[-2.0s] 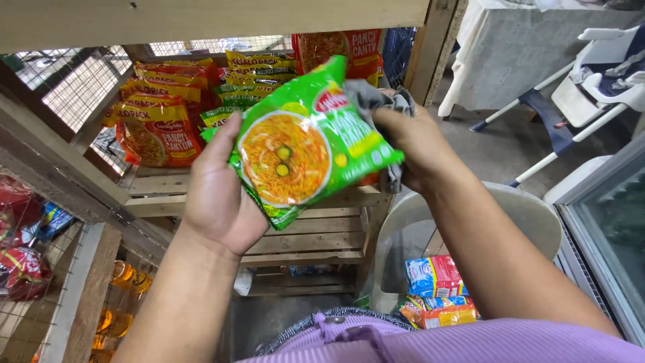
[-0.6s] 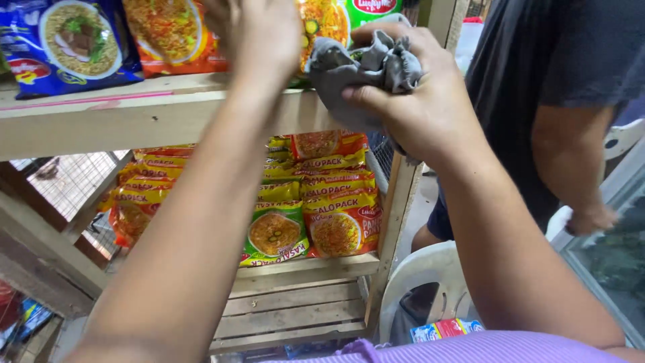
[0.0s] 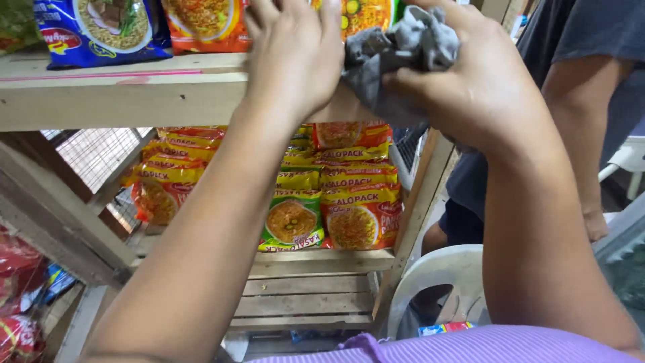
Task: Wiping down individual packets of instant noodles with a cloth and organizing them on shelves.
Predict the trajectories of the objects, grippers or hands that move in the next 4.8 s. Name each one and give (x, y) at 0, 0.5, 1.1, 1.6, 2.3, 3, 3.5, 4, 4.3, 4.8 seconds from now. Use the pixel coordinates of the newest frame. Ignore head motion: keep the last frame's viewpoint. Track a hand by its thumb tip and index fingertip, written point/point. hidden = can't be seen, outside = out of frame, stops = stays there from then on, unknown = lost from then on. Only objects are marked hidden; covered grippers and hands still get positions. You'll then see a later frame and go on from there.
gray cloth: (395, 55) (407, 202) outside hidden hidden outside (411, 318) (224, 261) (167, 236) (172, 246)
green noodle packet: (361, 16) hidden hidden hidden hidden hidden hidden hidden (372, 55) (372, 55)
green noodle packet: hidden hidden outside hidden hidden hidden (376, 332) (166, 328) (111, 292) (154, 270)
green noodle packet: hidden hidden hidden hidden hidden hidden (391, 279) (93, 284) (6, 263) (113, 255)
left hand: (332, 5)/outside (364, 204)/(364, 188) (409, 348)/(407, 340) (411, 359)/(407, 354) outside/(408, 358) (413, 360)/(412, 353) (355, 286)/(363, 285) (156, 278)/(209, 272) (99, 254)/(131, 249) (148, 254)/(162, 256)
right hand: (389, 80)/(392, 22) (398, 215)/(415, 178) outside outside outside outside (425, 340)/(415, 318) (227, 271)/(217, 254) (167, 244)/(168, 233) (171, 254)/(175, 240)

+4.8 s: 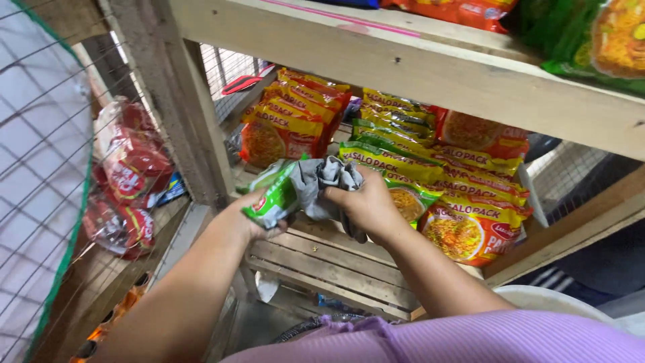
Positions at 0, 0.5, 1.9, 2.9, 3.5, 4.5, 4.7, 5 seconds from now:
gray cloth: (326, 186) (342, 203) (386, 158) (471, 138) (423, 155) (445, 159) (459, 148) (489, 136)
green noodle packet: (272, 200) (285, 213) (364, 225) (434, 203) (403, 223) (394, 200) (428, 182) (447, 210)
green noodle packet: (274, 175) (312, 188) stops
left hand: (269, 183)/(280, 188) (296, 187)/(304, 208) (349, 165)/(385, 156) (407, 162)/(387, 150) (362, 144)/(403, 144) (373, 135)/(412, 121) (356, 127)/(415, 126) (360, 129)/(432, 150)
right hand: (327, 193)/(328, 181) (344, 210)/(344, 200) (373, 185)/(371, 150) (428, 179)/(416, 151) (414, 190)/(421, 159) (432, 297)/(422, 150) (430, 239)/(430, 154) (467, 188)/(444, 157)

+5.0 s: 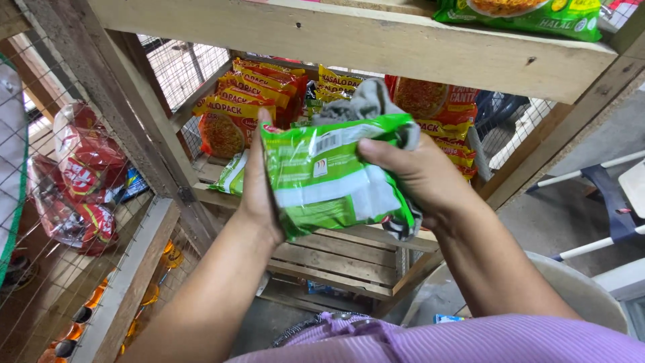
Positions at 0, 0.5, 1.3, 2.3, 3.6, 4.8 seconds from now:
gray cloth: (375, 109) (399, 113) (330, 142) (397, 140) (258, 208) (142, 170)
green noodle packet: (335, 176) (322, 184) (320, 199) (346, 206) (333, 181) (158, 239)
left hand: (256, 112)/(334, 127) (277, 156)/(317, 153) (288, 162)/(323, 153) (291, 158)/(335, 164) (271, 181)/(301, 163) (123, 221)/(156, 199)
right hand: (357, 156)/(347, 133) (375, 136)/(377, 110) (334, 160)/(333, 133) (369, 181)/(360, 164) (263, 245)/(245, 202) (159, 219)/(131, 180)

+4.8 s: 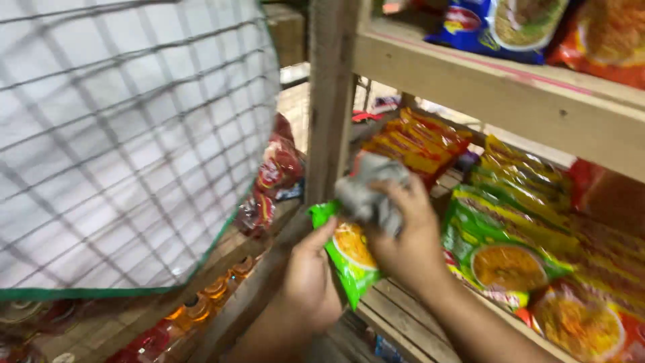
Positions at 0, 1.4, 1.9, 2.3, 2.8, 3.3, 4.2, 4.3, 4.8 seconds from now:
gray cloth: (371, 192) (329, 238) (373, 227) (401, 220) (436, 212) (403, 216) (365, 249) (393, 226) (513, 242)
green noodle packet: (348, 250) (319, 266) (347, 273) (372, 275) (395, 270) (382, 275) (424, 242) (425, 246) (433, 268)
left hand: (327, 223)/(357, 216) (307, 239)/(334, 221) (327, 240)/(359, 234) (354, 245)/(384, 244) (371, 238)/(408, 234) (362, 241)/(398, 240) (371, 240)/(408, 231) (372, 235)/(412, 230) (399, 224)/(426, 236)
right hand: (363, 236)/(363, 198) (334, 278)/(319, 241) (356, 265)/(355, 231) (389, 249)/(391, 220) (418, 238)/(434, 210) (387, 254)/(395, 214) (368, 281)/(378, 233) (380, 265)/(392, 218) (468, 268)/(438, 254)

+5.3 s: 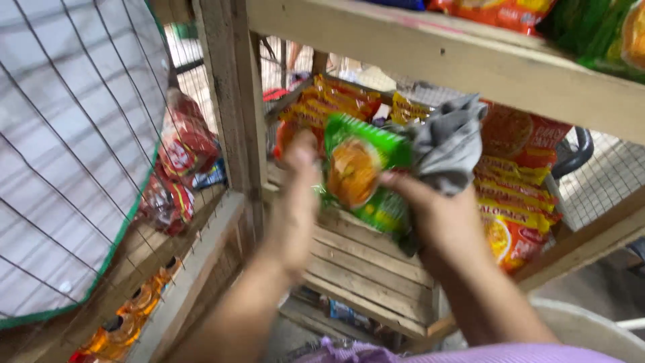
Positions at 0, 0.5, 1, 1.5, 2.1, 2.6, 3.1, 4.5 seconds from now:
gray cloth: (446, 144) (323, 163) (294, 154) (307, 156) (314, 186) (343, 174) (382, 147) (344, 181)
green noodle packet: (368, 176) (309, 237) (293, 243) (302, 241) (308, 261) (334, 218) (325, 211) (327, 252)
left hand: (299, 159)/(309, 154) (263, 190)/(309, 182) (255, 193)/(298, 192) (267, 199)/(293, 201) (287, 199)/(313, 204) (289, 183)/(330, 185) (290, 180)/(336, 172) (317, 202)/(353, 197)
right hand: (389, 178)/(399, 139) (329, 201)/(316, 173) (306, 193)/(305, 152) (311, 199)/(311, 156) (333, 223)/(320, 180) (334, 230)/(341, 168) (360, 178)/(366, 156) (366, 165)/(334, 161)

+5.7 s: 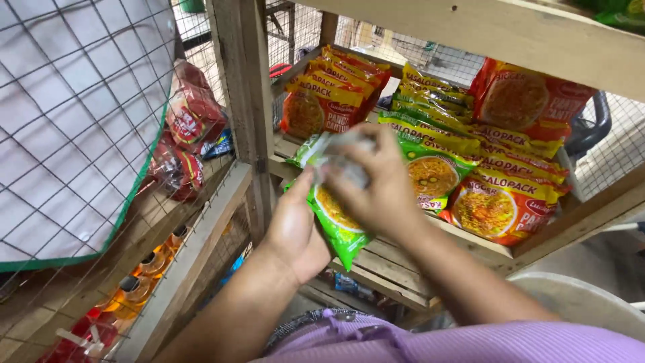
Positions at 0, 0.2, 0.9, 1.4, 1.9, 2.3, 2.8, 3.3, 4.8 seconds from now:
gray cloth: (343, 159) (342, 156) (254, 213) (260, 198) (290, 173) (271, 185) (274, 172) (320, 160) outside
green noodle packet: (338, 217) (330, 213) (328, 182) (325, 176) (341, 179) (355, 181) (349, 181) hidden outside
left hand: (316, 170)/(344, 161) (301, 167)/(344, 162) (311, 222)/(307, 190) (256, 190)/(279, 170) (286, 163)/(321, 155) (276, 176)/(314, 160) (269, 172)/(301, 158) (309, 166)/(351, 151) outside
right hand: (315, 189)/(320, 173) (337, 174)/(340, 140) (265, 226)/(263, 184) (272, 226)/(261, 179) (292, 200)/(298, 157) (283, 205)/(294, 155) (273, 218)/(275, 169) (313, 206)/(323, 159) outside

